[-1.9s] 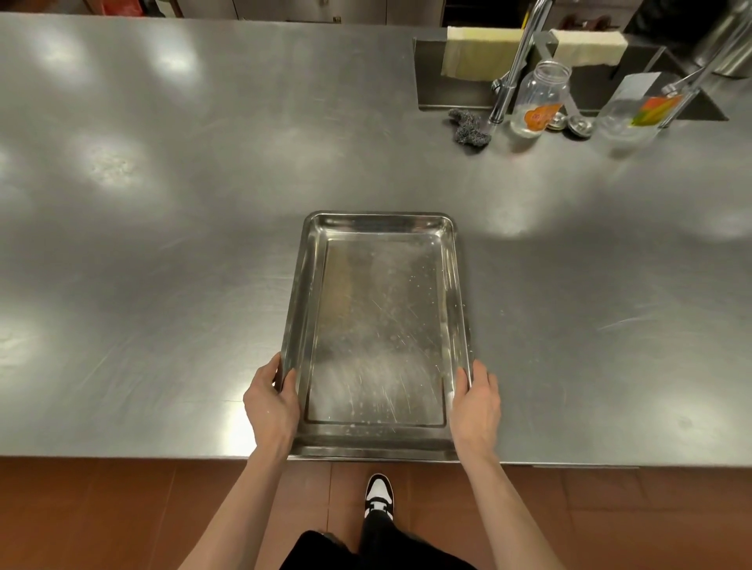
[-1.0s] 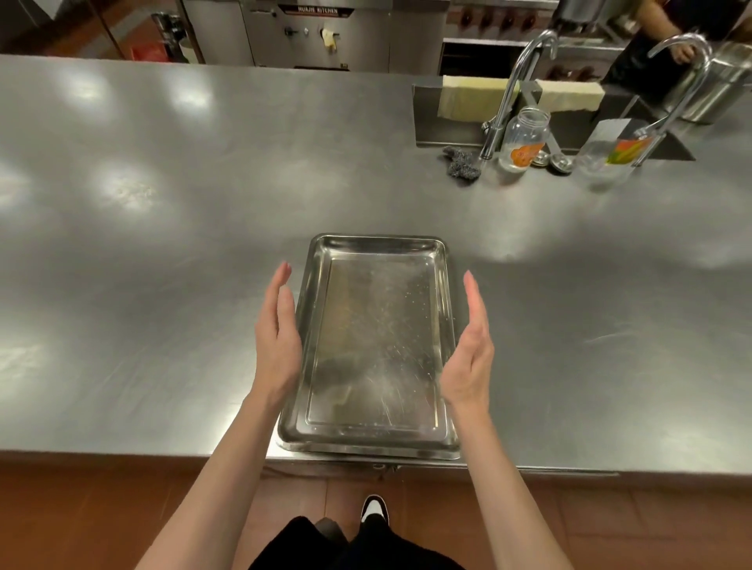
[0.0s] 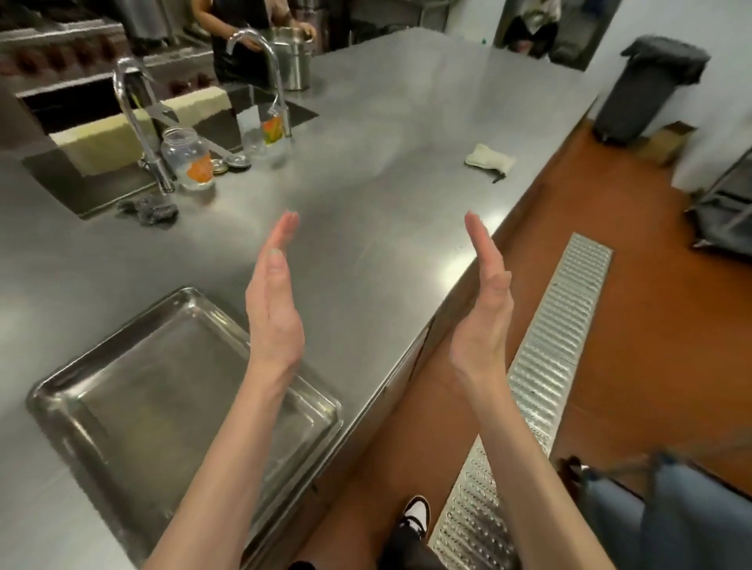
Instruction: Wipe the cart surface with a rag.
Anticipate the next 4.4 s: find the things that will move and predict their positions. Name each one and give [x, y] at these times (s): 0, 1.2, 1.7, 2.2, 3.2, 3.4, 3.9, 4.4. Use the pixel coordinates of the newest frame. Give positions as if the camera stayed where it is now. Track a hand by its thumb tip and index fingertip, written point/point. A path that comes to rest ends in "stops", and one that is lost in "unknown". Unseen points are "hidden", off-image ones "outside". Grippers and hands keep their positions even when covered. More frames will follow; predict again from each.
left hand: [276, 251]/[291, 217] [616, 193]/[619, 189] [607, 148]/[612, 146] [611, 132]/[612, 131] [596, 106]/[593, 105] [581, 98]/[577, 97] [536, 100]/[530, 99] [504, 127]/[495, 129]
right hand: [504, 264]/[470, 224] outside/[750, 234] [734, 180]/[717, 183] [725, 145]/[708, 150] [676, 109]/[661, 109] [654, 96]/[638, 100] [598, 81]/[578, 88] [541, 95]/[524, 104]

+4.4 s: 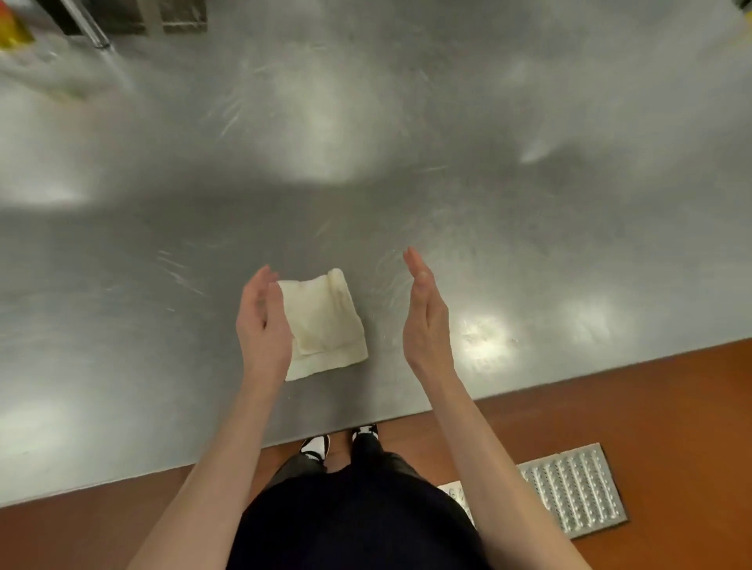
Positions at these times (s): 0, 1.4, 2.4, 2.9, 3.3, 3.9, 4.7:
folded cream rag: [318, 323] [277, 323] outside outside outside hidden hidden
left hand: [273, 286]/[271, 270] [247, 332]/[235, 320] outside outside outside unknown
right hand: [421, 271]/[410, 252] [296, 294]/[291, 286] outside outside outside unknown

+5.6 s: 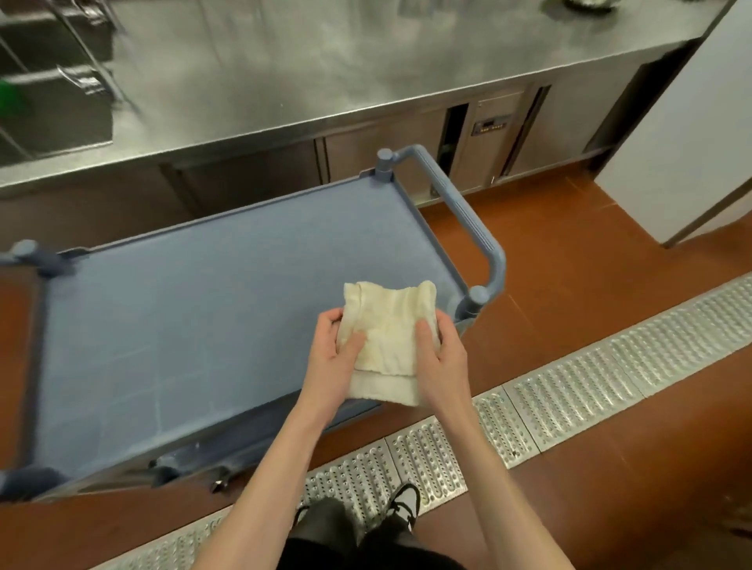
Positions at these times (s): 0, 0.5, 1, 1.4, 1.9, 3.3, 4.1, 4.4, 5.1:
folded cream rag: [387, 340] [382, 300] [380, 300] [385, 299] [412, 292] [412, 295] [336, 327] [370, 314] [349, 323]
left hand: [359, 334]/[354, 316] [357, 307]/[351, 289] [357, 308]/[353, 294] [330, 328]/[335, 315] [325, 325]/[299, 308] [327, 324]/[294, 305] [297, 344]/[279, 313] [291, 346]/[276, 316] [260, 363]/[246, 335]
right hand: [422, 322]/[417, 312] [411, 284]/[405, 275] [399, 290]/[409, 276] [351, 303]/[357, 278] [386, 296]/[395, 268] [393, 293]/[402, 270] [315, 330]/[322, 305] [350, 315]/[360, 293] [327, 323]/[339, 301]

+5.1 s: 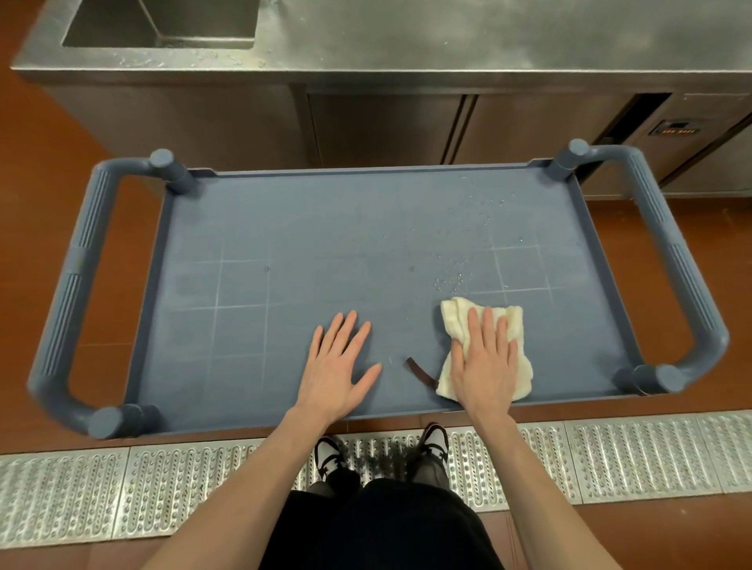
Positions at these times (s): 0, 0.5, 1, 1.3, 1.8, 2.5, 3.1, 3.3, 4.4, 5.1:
folded cream rag: [483, 350] [398, 353] [464, 352] [461, 350] [372, 352] [343, 349] [308, 356] [250, 357] [359, 350] [200, 357]
left hand: [376, 363]/[365, 323] [350, 354]/[343, 317] [298, 361]/[290, 328] [288, 364]/[273, 331] [283, 362]/[273, 330] [232, 368]/[232, 334] [221, 364]/[219, 329] [210, 360]/[212, 327] [214, 361]/[212, 330] [204, 366]/[202, 328]
right hand: [459, 342]/[475, 318] [372, 347]/[387, 317] [441, 346]/[458, 321] [435, 345]/[453, 321] [343, 348]/[364, 318] [319, 347]/[340, 317] [278, 353]/[300, 322] [215, 375]/[226, 331] [332, 345]/[353, 317] [190, 378]/[172, 335]

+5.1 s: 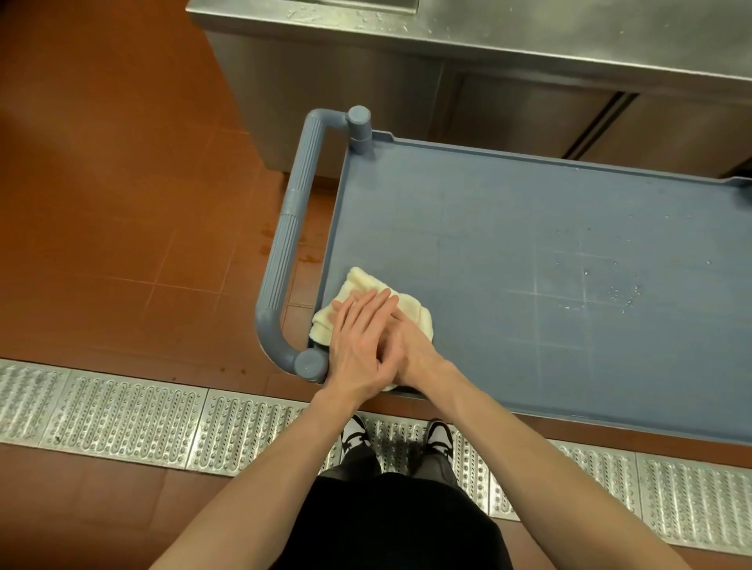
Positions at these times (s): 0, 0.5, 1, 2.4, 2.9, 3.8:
folded cream rag: [372, 322] [419, 342] [498, 339] [670, 337] outside [685, 329]
left hand: [396, 333]/[393, 294] [392, 326]/[391, 297] [394, 323]/[388, 297] [588, 317]/[581, 292] stops
right hand: [359, 340]/[352, 295] [401, 367]/[375, 333] [479, 343]/[477, 310] [649, 338]/[659, 307] [731, 343]/[742, 320] [661, 322]/[664, 298]

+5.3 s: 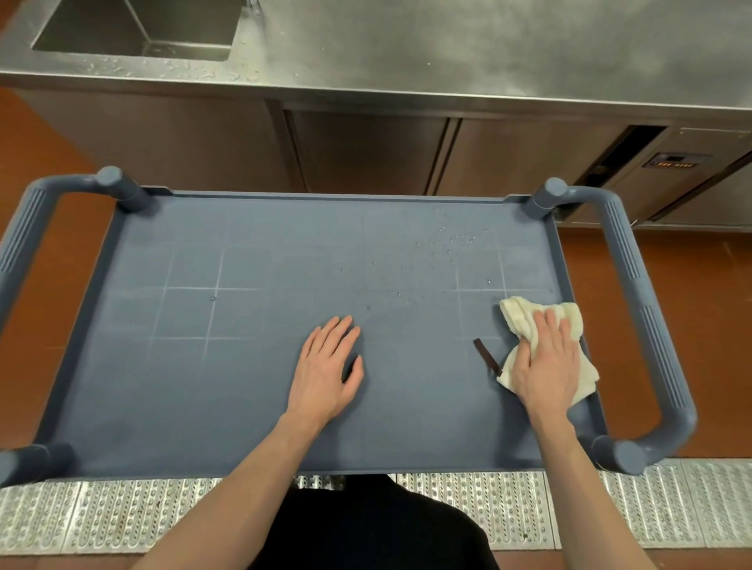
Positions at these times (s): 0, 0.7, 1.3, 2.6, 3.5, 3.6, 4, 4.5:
folded cream rag: [546, 349] [433, 337] [333, 332] [148, 340] [319, 319] [341, 315] [414, 307] [494, 303]
left hand: [354, 357]/[353, 330] [358, 360]/[355, 331] [270, 366]/[275, 337] [123, 339]/[124, 315] [252, 324]/[252, 304] [274, 323]/[273, 302] [347, 311]/[344, 292] [367, 313]/[364, 288]
right hand: [526, 340]/[539, 317] [410, 334]/[417, 307] [307, 328]/[318, 302] [110, 357]/[110, 333] [301, 325]/[305, 294] [324, 322]/[327, 290] [397, 315]/[400, 281] [475, 305]/[486, 278]

